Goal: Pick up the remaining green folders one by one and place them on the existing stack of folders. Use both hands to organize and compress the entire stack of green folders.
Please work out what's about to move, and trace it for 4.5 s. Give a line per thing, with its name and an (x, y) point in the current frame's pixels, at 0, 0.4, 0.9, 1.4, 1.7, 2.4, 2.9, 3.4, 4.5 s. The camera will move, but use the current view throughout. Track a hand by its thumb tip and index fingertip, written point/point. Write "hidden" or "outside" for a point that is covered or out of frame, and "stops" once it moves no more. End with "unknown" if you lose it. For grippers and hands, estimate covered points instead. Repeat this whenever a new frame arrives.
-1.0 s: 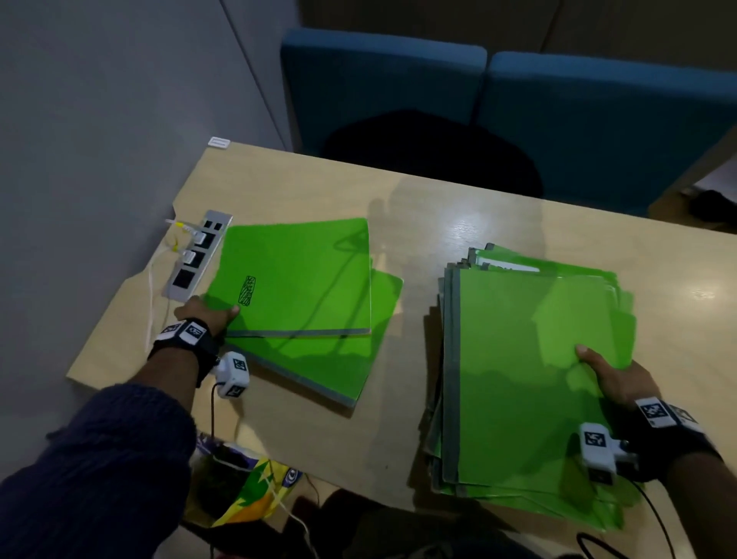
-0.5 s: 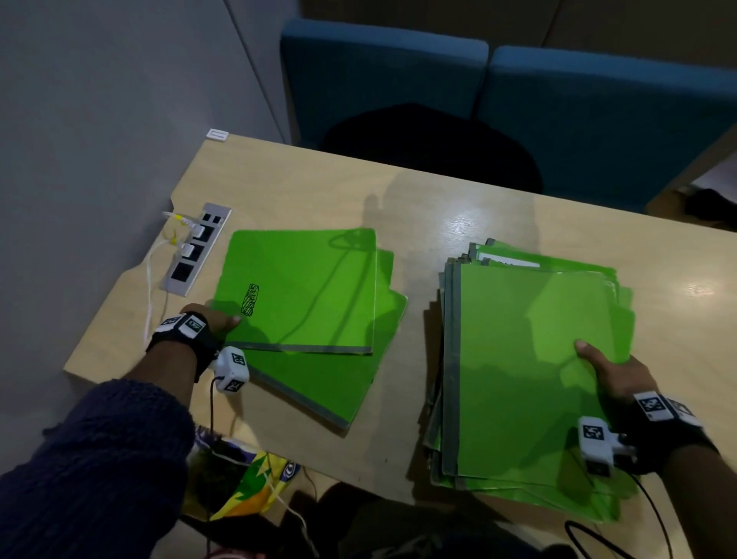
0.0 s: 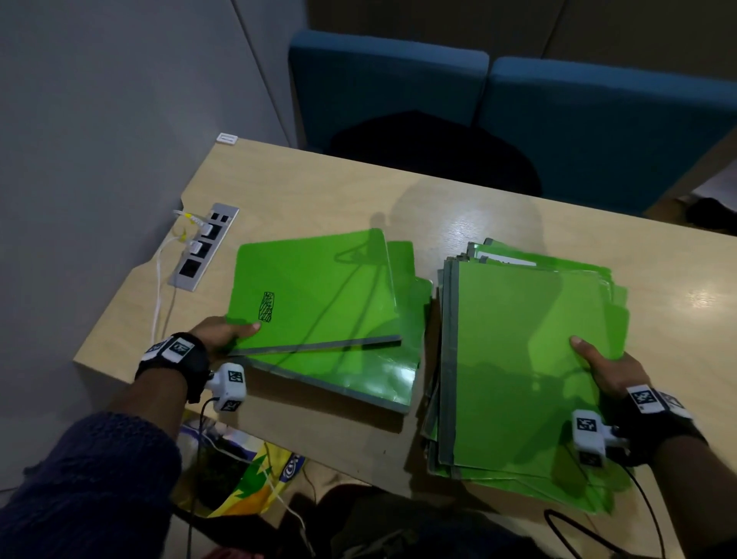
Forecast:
small bunch of green folders: (322, 311) (349, 320) (352, 320) (302, 197) (461, 277) (516, 348) (520, 357) hidden hidden
thick stack of green folders: (525, 371) (526, 369) (526, 371) (520, 372) (522, 418) (515, 379) (517, 379) (522, 372) (533, 404)
left hand: (261, 326)/(245, 331) (289, 336)/(286, 330) (301, 336)/(282, 335) (218, 202)/(226, 183) (387, 236)/(408, 207) (460, 338)/(435, 290) (476, 370)/(439, 303) (516, 284)/(463, 245) (502, 289)/(484, 260)
right hand: (571, 334)/(582, 356) (573, 336)/(585, 358) (570, 335)/(580, 358) (573, 335)/(580, 357) (613, 331)/(583, 355) (604, 349)/(620, 337) (579, 362)/(623, 340) (601, 344)/(612, 327) (579, 320)/(614, 311)

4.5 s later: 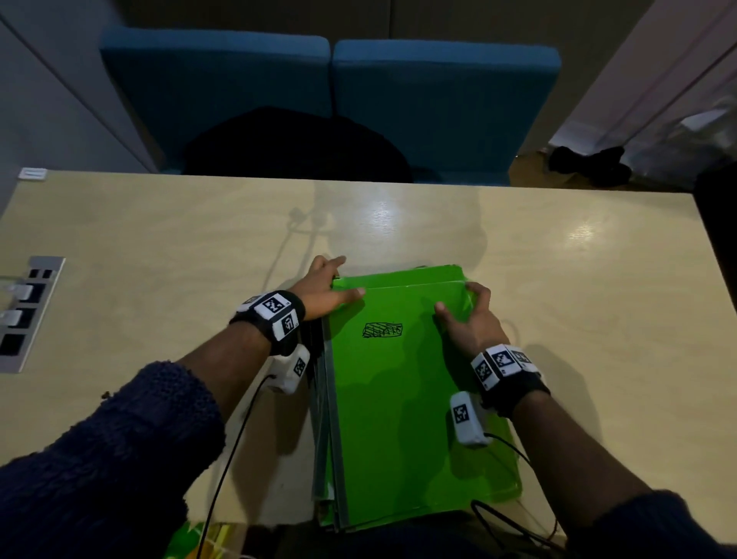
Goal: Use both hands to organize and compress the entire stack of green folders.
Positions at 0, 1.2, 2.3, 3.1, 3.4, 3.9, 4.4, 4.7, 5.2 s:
thick stack of green folders: (412, 394) (406, 399) (405, 394) (422, 310) (412, 319) (413, 313) (411, 315) (407, 311) (406, 305)
left hand: (363, 289)/(348, 261) (351, 307)/(325, 289) (358, 324)/(326, 314) (353, 336)/(258, 216) (343, 319)/(309, 214) (344, 294)/(342, 273) (336, 300)/(313, 258) (324, 286)/(329, 259) (335, 315)/(292, 235)
right hand: (436, 303)/(467, 285) (421, 280)/(441, 279) (444, 325)/(469, 324) (573, 278)/(534, 235) (557, 206)/(533, 201) (542, 227)/(541, 187) (539, 274)/(551, 214) (539, 262)/(553, 204) (484, 287)/(499, 262)

